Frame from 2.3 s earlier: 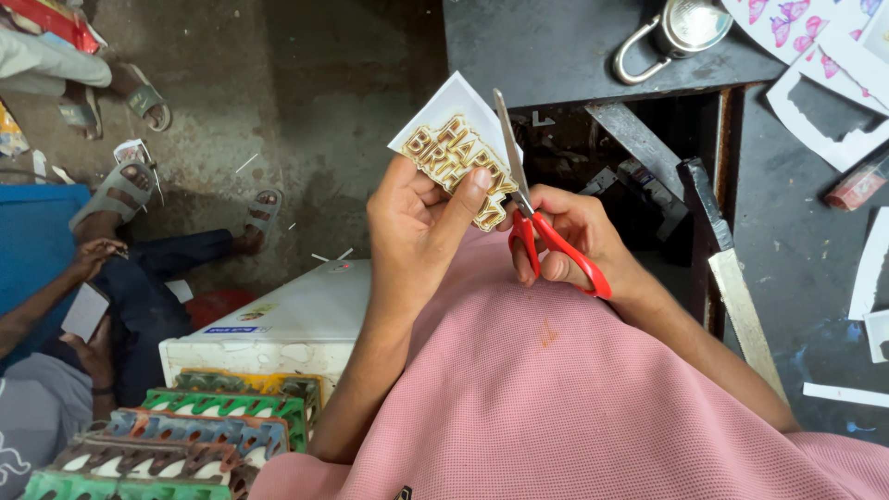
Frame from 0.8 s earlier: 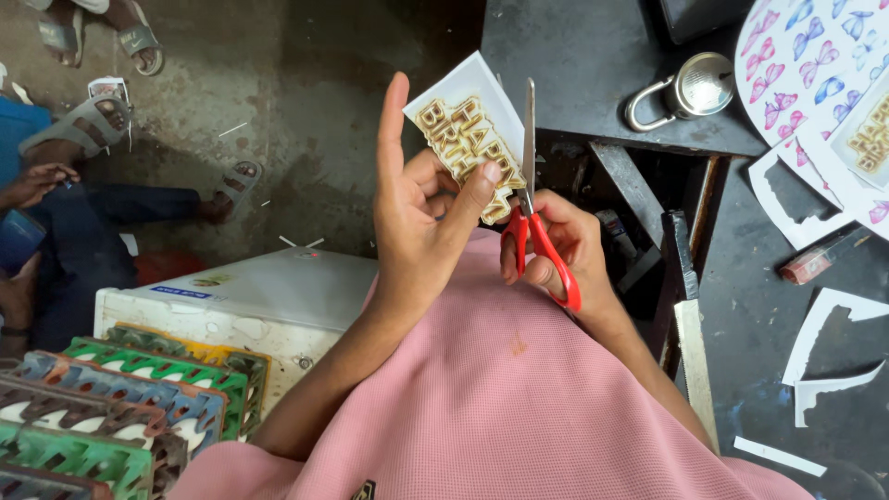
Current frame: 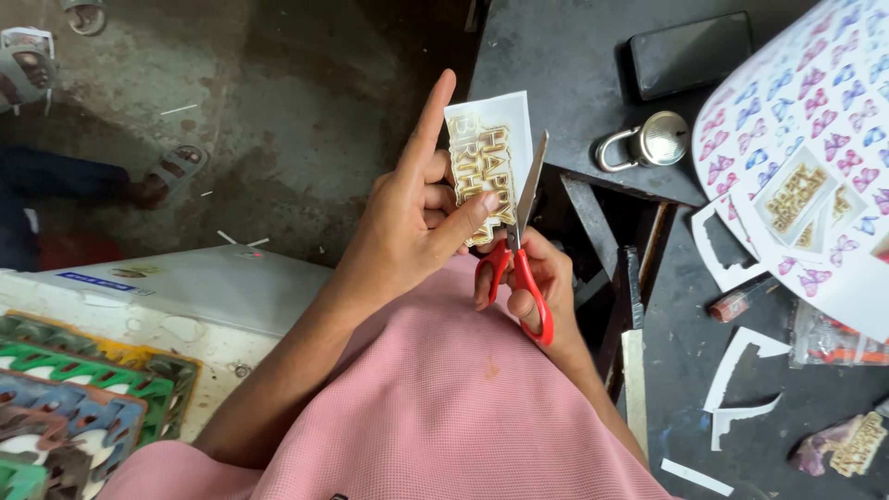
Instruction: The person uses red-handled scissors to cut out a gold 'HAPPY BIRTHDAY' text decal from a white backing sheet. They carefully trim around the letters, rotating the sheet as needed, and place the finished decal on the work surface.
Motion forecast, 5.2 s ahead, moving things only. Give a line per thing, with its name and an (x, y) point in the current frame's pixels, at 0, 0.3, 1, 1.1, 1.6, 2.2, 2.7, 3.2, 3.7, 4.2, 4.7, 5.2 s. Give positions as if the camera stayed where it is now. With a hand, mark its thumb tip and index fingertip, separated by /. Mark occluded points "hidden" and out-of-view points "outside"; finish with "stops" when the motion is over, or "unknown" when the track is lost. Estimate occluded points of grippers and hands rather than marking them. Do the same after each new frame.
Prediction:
red-handled scissors: (515, 243) (516, 236) (501, 242) (501, 243) (500, 241) (498, 238) (498, 237) (497, 235) (499, 237) stops
gold HAPPY BIRTHDAY decal on white backing: (486, 167) (484, 162) (466, 169) (465, 170) (463, 169) (463, 166) (463, 165) (463, 165) (468, 170) (468, 179) (481, 180) (482, 180)
left hand: (490, 200)/(433, 72) (490, 196)/(429, 79) (472, 204)/(418, 81) (473, 205)/(417, 87) (470, 205)/(414, 87) (467, 205)/(412, 75) (468, 202)/(414, 77) (475, 197)/(417, 65) (467, 206)/(426, 73) (463, 221)/(442, 83) (468, 222)/(454, 87) (465, 226)/(457, 91)
right hand: (520, 303)/(483, 246) (526, 300)/(484, 236) (503, 304)/(480, 249) (503, 306)/(480, 251) (496, 306)/(480, 250) (493, 304)/(478, 250) (490, 298)/(476, 250) (487, 296)/(477, 249) (493, 302)/(477, 251) (491, 304)/(479, 256) (505, 305)/(482, 253) (503, 307)/(484, 254)

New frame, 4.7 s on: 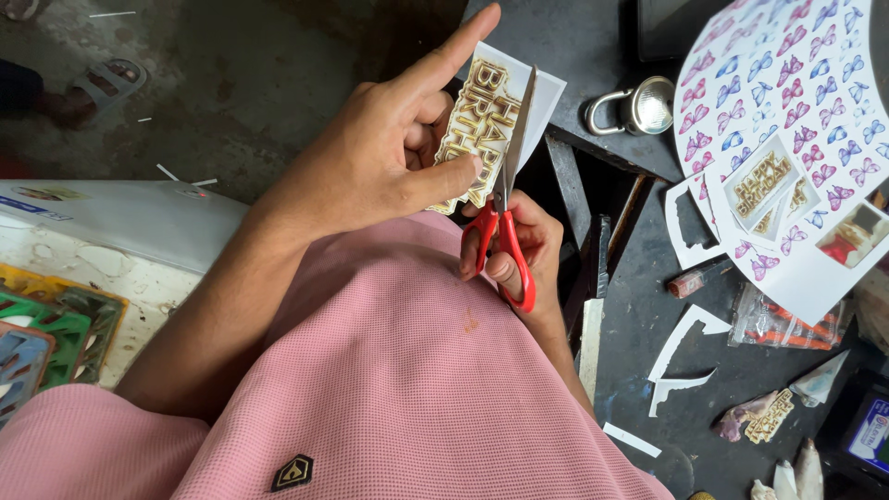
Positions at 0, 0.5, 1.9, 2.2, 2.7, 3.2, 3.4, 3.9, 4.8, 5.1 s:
red-handled scissors: (500, 200) (500, 200) (504, 196) (505, 195) (504, 193) (508, 194) (505, 194) (504, 191) (530, 188) (532, 182)
gold HAPPY BIRTHDAY decal on white backing: (490, 126) (490, 128) (491, 131) (493, 130) (491, 126) (486, 141) (483, 142) (482, 140) (511, 150) (517, 149)
left hand: (469, 173)/(475, 12) (465, 177)/(478, 18) (487, 172)/(492, 42) (485, 173)/(490, 45) (483, 169)/(486, 44) (478, 159)/(476, 67) (475, 148)/(470, 68) (475, 144)/(468, 68) (504, 162)/(487, 88) (511, 165)/(486, 96)
right hand: (498, 266)/(471, 212) (495, 269)/(472, 214) (496, 260)/(477, 205) (496, 260)/(477, 205) (496, 259)/(475, 205) (502, 258)/(474, 198) (499, 261)/(472, 198) (493, 262)/(470, 197) (542, 265)/(496, 162) (542, 259)/(485, 179)

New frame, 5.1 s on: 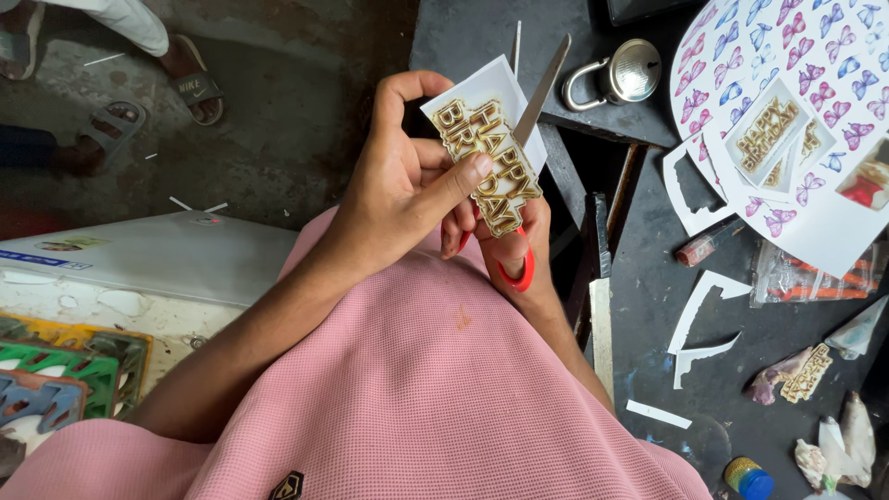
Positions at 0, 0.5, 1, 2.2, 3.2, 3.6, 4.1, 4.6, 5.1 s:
red-handled scissors: (510, 174) (507, 172) (496, 179) (485, 185) (486, 183) (495, 181) (492, 179) (488, 182) (504, 181)
gold HAPPY BIRTHDAY decal on white backing: (486, 143) (482, 142) (467, 131) (465, 122) (465, 123) (475, 130) (472, 126) (465, 129) (481, 140)
left hand: (481, 161)/(449, 93) (478, 159)/(443, 95) (448, 131)/(402, 52) (444, 129)/(441, 61) (449, 129)/(444, 59) (459, 138)/(447, 73) (452, 132)/(437, 76) (447, 131)/(435, 79) (465, 149)/(436, 86)
right hand: (523, 253)/(466, 175) (477, 201)/(469, 186) (498, 253)/(475, 178) (497, 257)/(491, 141) (499, 259)/(490, 155) (507, 252)/(488, 152) (503, 252)/(491, 148) (495, 255)/(489, 152) (524, 255)/(493, 155)

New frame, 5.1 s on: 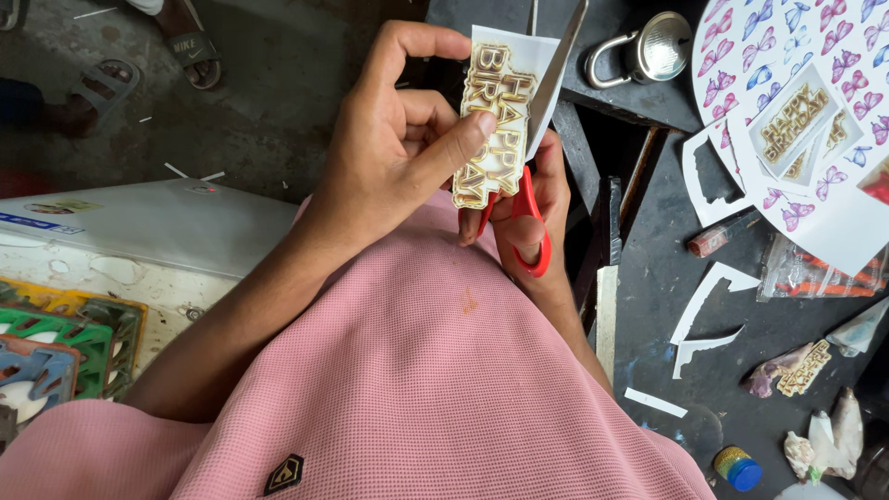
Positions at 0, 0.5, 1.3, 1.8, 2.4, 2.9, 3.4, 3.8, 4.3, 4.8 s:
red-handled scissors: (522, 160) (527, 155) (522, 151) (518, 151) (504, 152) (495, 155) (500, 160) (499, 161) (502, 160) (504, 153)
gold HAPPY BIRTHDAY decal on white backing: (501, 112) (509, 116) (509, 114) (502, 109) (482, 93) (466, 93) (472, 97) (472, 98) (476, 97) (481, 91)
left hand: (484, 122)/(457, 51) (491, 127)/(455, 62) (498, 132)/(455, 73) (487, 118)/(453, 52) (460, 92)/(451, 37) (451, 84)/(449, 31) (453, 97)/(455, 38) (452, 99)/(455, 41) (456, 98)/(459, 39) (455, 97)/(460, 30)
right hand: (541, 239)/(510, 131) (530, 232)/(513, 118) (517, 218)/(518, 114) (514, 224)/(517, 126) (503, 233)/(508, 128) (496, 238)/(499, 133) (508, 238)/(503, 134) (502, 240)/(502, 133) (516, 238)/(503, 135) (519, 232)/(502, 130)

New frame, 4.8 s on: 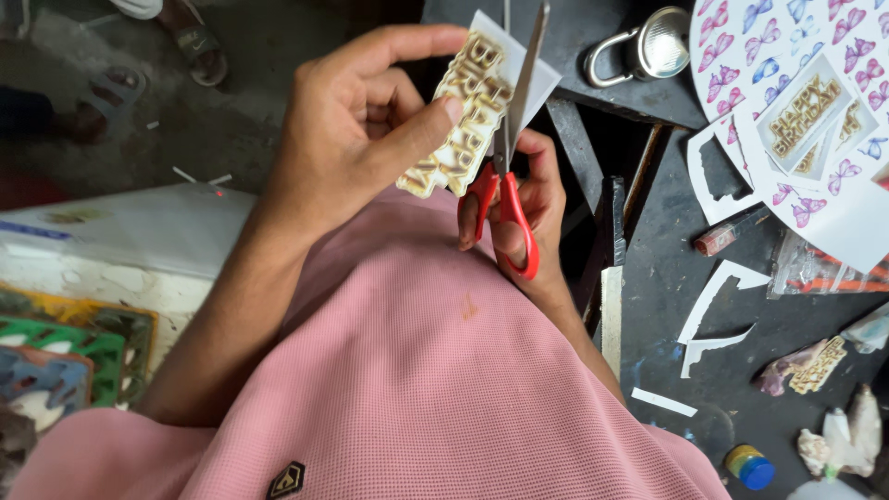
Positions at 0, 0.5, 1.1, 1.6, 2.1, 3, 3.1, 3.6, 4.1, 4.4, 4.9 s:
red-handled scissors: (501, 162) (496, 150) (511, 145) (527, 166) (540, 179) (534, 161) (541, 148) (534, 149) (524, 145) (528, 146) (556, 144)
gold HAPPY BIRTHDAY decal on white backing: (474, 104) (479, 97) (501, 93) (513, 123) (525, 135) (509, 127) (512, 119) (507, 120) (495, 111) (511, 120) (535, 119)
left hand: (449, 110)/(452, 46) (456, 96)/(462, 30) (478, 91)/(484, 18) (495, 119)/(507, 43) (508, 136)/(520, 56) (509, 109)/(479, 52) (505, 103)/(468, 47) (503, 103)/(465, 46) (495, 100)/(462, 39) (509, 101)/(472, 40) (529, 107)/(481, 59)
right hand: (516, 240)/(501, 138) (516, 222)/(487, 138) (535, 224)/(490, 149) (539, 258)/(498, 168) (564, 271)/(512, 156) (562, 243)/(503, 117) (568, 229)/(511, 97) (549, 231)/(508, 107) (535, 235)/(519, 113) (521, 185)/(513, 120) (573, 238)/(535, 85)

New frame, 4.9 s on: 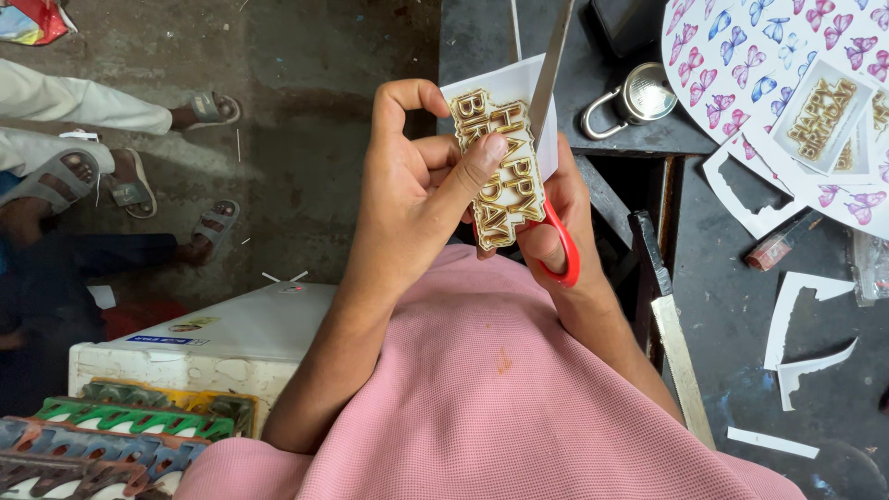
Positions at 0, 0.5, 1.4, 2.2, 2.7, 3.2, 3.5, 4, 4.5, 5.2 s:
red-handled scissors: (535, 167) (534, 169) (520, 175) (521, 169) (499, 172) (502, 174) (506, 174) (503, 174) (501, 172) (501, 183)
gold HAPPY BIRTHDAY decal on white backing: (501, 150) (497, 151) (483, 157) (495, 146) (456, 143) (455, 146) (457, 145) (453, 144) (442, 134) (427, 148)
left hand: (489, 141)/(444, 113) (490, 139)/(441, 111) (476, 143)/(431, 109) (482, 134)/(439, 107) (442, 131)/(415, 96) (448, 135)/(424, 89) (453, 135)/(429, 96) (445, 138)/(427, 86) (448, 157)/(427, 71) (436, 169)/(434, 86)
right hand: (559, 248)/(513, 121) (552, 245)/(510, 127) (543, 253)/(500, 139) (523, 239)/(499, 145) (516, 254)/(499, 144) (514, 257)/(504, 140) (519, 256)/(508, 141) (509, 262)/(509, 151) (511, 258)/(507, 148) (523, 258)/(511, 150)

